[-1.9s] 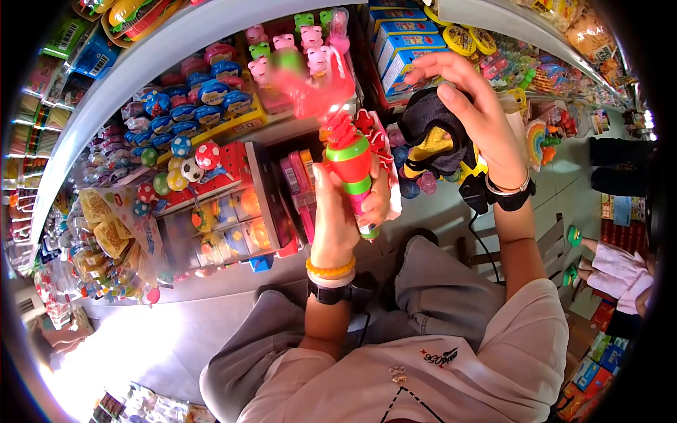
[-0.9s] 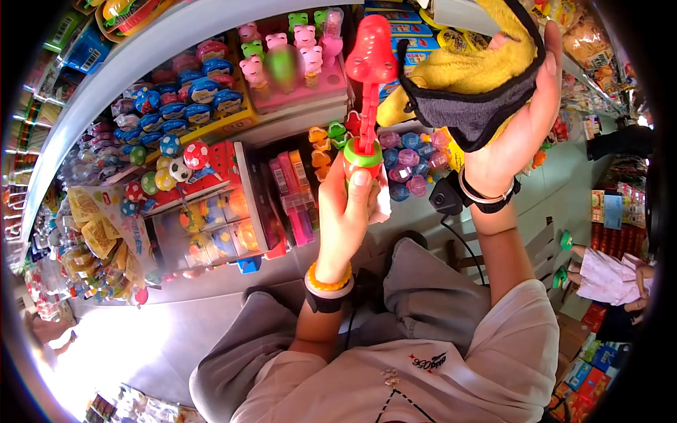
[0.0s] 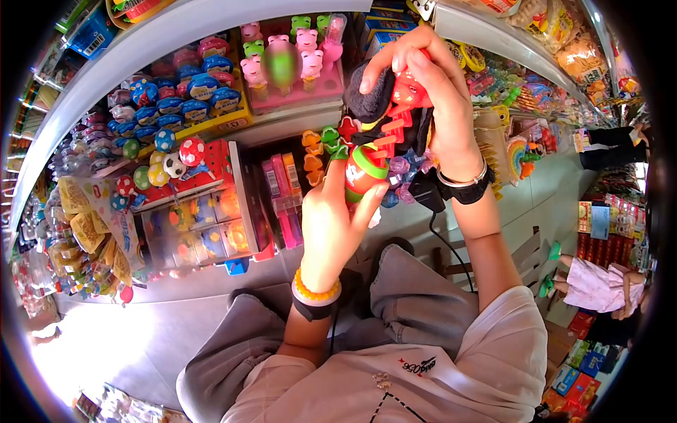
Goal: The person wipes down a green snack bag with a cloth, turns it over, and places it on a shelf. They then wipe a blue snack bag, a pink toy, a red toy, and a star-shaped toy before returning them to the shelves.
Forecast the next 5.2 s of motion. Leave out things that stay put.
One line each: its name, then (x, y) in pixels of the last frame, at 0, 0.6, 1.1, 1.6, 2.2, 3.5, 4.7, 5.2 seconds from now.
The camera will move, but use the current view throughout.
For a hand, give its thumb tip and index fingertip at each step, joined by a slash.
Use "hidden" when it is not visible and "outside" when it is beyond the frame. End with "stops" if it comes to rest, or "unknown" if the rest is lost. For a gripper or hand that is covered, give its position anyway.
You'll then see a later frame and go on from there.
red crocodile grabber toy with green bands: (368, 167) (366, 173) (366, 174) (289, 154) (297, 158) (289, 148) (350, 193) (360, 180)
yellow and dark grey cloth: (379, 106) (440, 81) (438, 113) (398, 290) (387, 256) (488, 286) (402, 143) (424, 129)
left hand: (387, 183)/(355, 172) (387, 192)/(343, 174) (382, 192)/(341, 171) (249, 152)/(310, 173) (251, 155)/(316, 176) (243, 153)/(298, 146) (295, 172)/(365, 188) (347, 192)/(378, 192)
right hand: (415, 50)/(399, 66) (533, 194)/(456, 51) (478, 48)/(449, 66) (428, 350)/(417, 342) (376, 390)/(395, 363) (517, 340)/(515, 358) (451, 219)/(446, 130) (489, 74)/(458, 82)

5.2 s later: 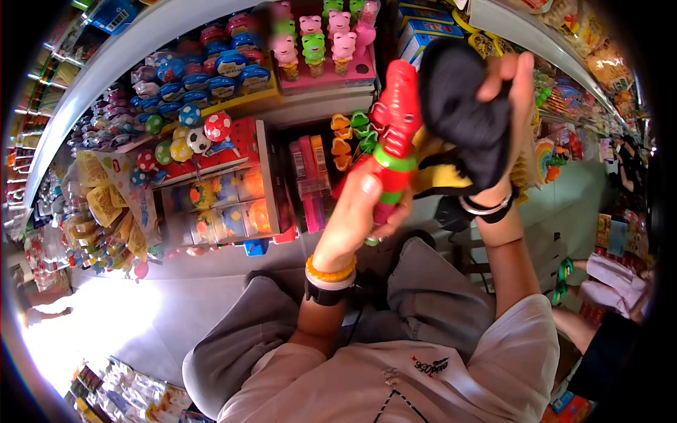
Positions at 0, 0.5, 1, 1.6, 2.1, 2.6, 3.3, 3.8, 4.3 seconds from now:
red crocodile grabber toy with green bands: (392, 164) (399, 161) (444, 170) (398, 199) (383, 207) (383, 208) (384, 204) (392, 197) (393, 195)
yellow and dark grey cloth: (460, 116) (433, 194) (468, 210) (432, 209) (413, 209) hidden hidden hidden hidden
left hand: (378, 175)/(409, 179) (412, 195)/(380, 149) (371, 182)/(317, 109) (359, 174)/(327, 121) (354, 167)/(320, 118) (352, 166)/(322, 117) (347, 166)/(326, 117) (392, 229)/(390, 212) (386, 228)/(386, 217)
right hand: (527, 66)/(496, 70) (405, 170)/(393, 129) (444, 201)/(438, 163) (399, 207)/(398, 188) (397, 209)/(404, 201) (402, 220)/(397, 206) (395, 218)/(400, 205) (398, 214)/(396, 200) (404, 215)/(398, 205)

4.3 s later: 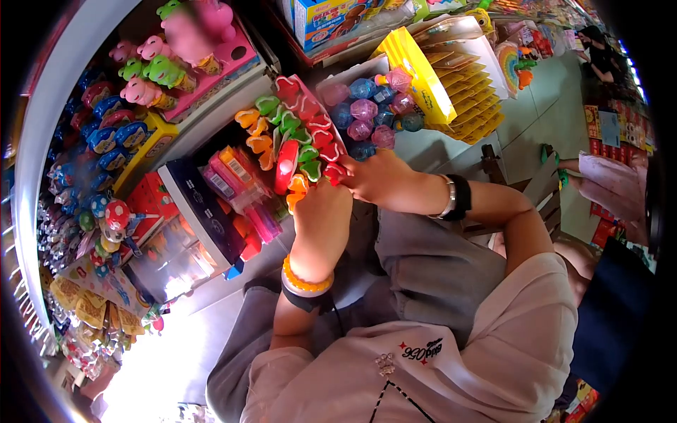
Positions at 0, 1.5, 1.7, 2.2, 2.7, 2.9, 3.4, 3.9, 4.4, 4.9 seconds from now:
yellow and dark grey cloth: hidden (510, 150) (534, 134) (468, 126) (450, 111) (447, 108) (416, 132) (403, 130) (417, 115) (419, 94)
pink star-topped wand toy: hidden (452, 130) (454, 128) (417, 113) (342, 91) (326, 82) (329, 93) (341, 93) (344, 98) (348, 107)
left hand: (339, 213)/(334, 201) (404, 184)/(390, 132) (403, 175)/(407, 154) (375, 158)/(408, 167) (327, 145)/(350, 154) (316, 147)/(344, 151) (316, 152)/(343, 158) (325, 157)/(344, 167) (326, 163)/(348, 168) (288, 144)/(370, 177)
right hand: (357, 190)/(346, 180) (498, 116)/(484, 74) (543, 79)/(509, 30) (465, 61)/(437, 2) (492, 17)/outside (488, 15)/outside (413, 45)/(365, 40) (389, 61)/(346, 43) (418, 33)/(372, 14) outside

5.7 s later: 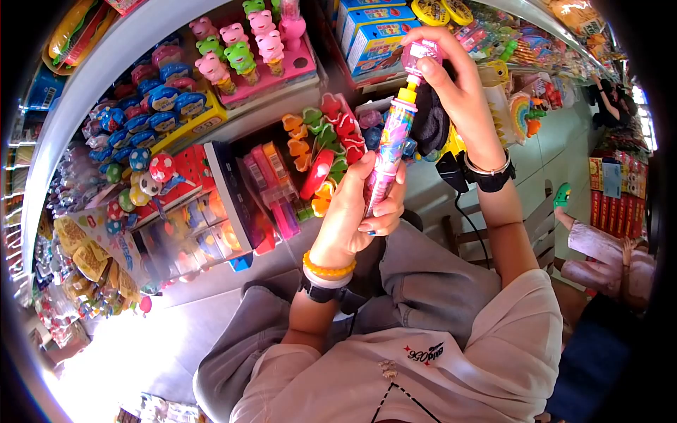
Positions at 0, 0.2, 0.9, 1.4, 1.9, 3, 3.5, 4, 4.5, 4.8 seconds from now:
yellow and dark grey cloth: (431, 122) (433, 124) (439, 94) (372, 110) (450, 94) (414, 114) (414, 113) (410, 113) (417, 73) (384, 91)
pink star-topped wand toy: (399, 125) (402, 125) (378, 106) (374, 99) (420, 118) (400, 119) (400, 118) (397, 116) (369, 84) (385, 79)
left hand: (362, 149)/(401, 177) (367, 149)/(401, 181) (373, 153)/(382, 160) (380, 149)/(364, 126) (396, 174)/(387, 162) (398, 166)/(378, 154) (398, 164)/(379, 153) (394, 162)/(374, 151) (360, 122)/(361, 130) (371, 121)/(377, 123)
right hand: (417, 63)/(406, 44) (414, 61)/(410, 44) (483, 38)/(457, 18) (387, 129)/(365, 83) (499, 54)/(421, 9) (409, 63)/(394, 34) (413, 66)/(397, 36) (413, 61)/(399, 36) (449, 5)/outside (399, 52)/(359, 69)

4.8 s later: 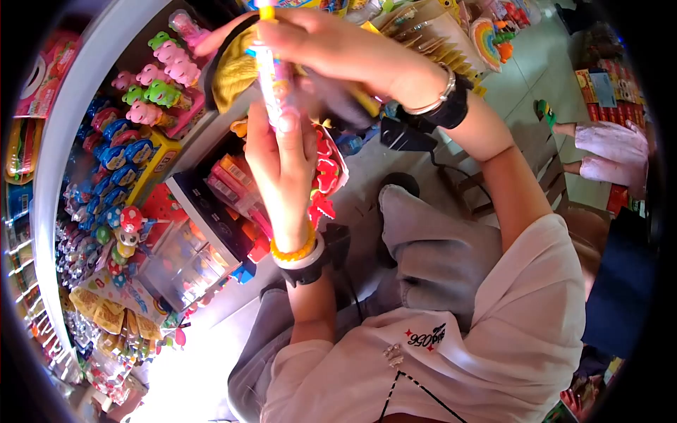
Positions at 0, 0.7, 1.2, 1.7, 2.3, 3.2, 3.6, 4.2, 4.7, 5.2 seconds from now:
yellow and dark grey cloth: (270, 72) (289, 100) (423, 146) (403, 171) (407, 155) (413, 126) (393, 118) (364, 106) stops
pink star-topped wand toy: (272, 58) (258, 71) (428, 120) (407, 148) (393, 135) (371, 135) stops
left hand: (270, 108)/(290, 105) (264, 115)/(296, 123) (411, 177)/(389, 159) (391, 224)/(391, 220) (396, 211)/(381, 209) (386, 201)/(367, 199) (379, 204)/(361, 201) (377, 202)/(362, 199) (364, 203)/(362, 202) (361, 208)/(367, 207)
right hand: (246, 30)/(247, 60) (266, 104)/(265, 90) (422, 141)/(406, 109) (404, 151)/(410, 138) (381, 140)/(387, 131) (398, 129)/(411, 122) (362, 115)/(338, 96) (357, 110)/(348, 89) (358, 109)/(350, 87) (354, 112)/(343, 93)

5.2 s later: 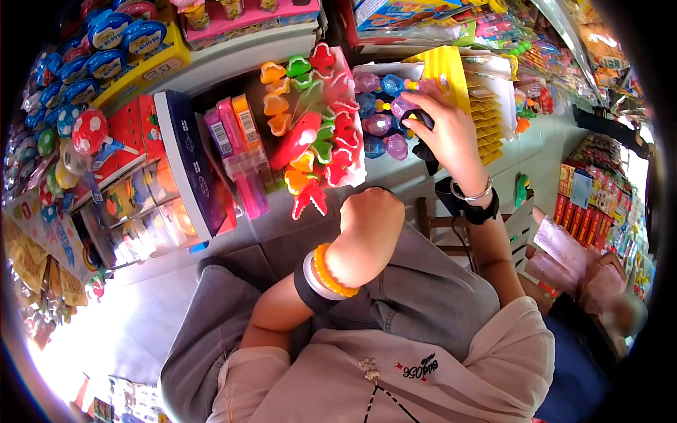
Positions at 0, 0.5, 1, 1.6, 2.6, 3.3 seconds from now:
yellow and dark grey cloth: (421, 125) (401, 120) (405, 122) hidden (392, 134) (386, 138)
left hand: (370, 219)/(375, 220) (370, 217)/(376, 219) (368, 218)/(374, 220) (369, 218)/(375, 220) (376, 238)/(382, 223) (390, 182)/(382, 163)
right hand: (408, 121)/(408, 97) (390, 113)/(391, 95) (396, 115)/(398, 93) (385, 135)/(382, 120) stops

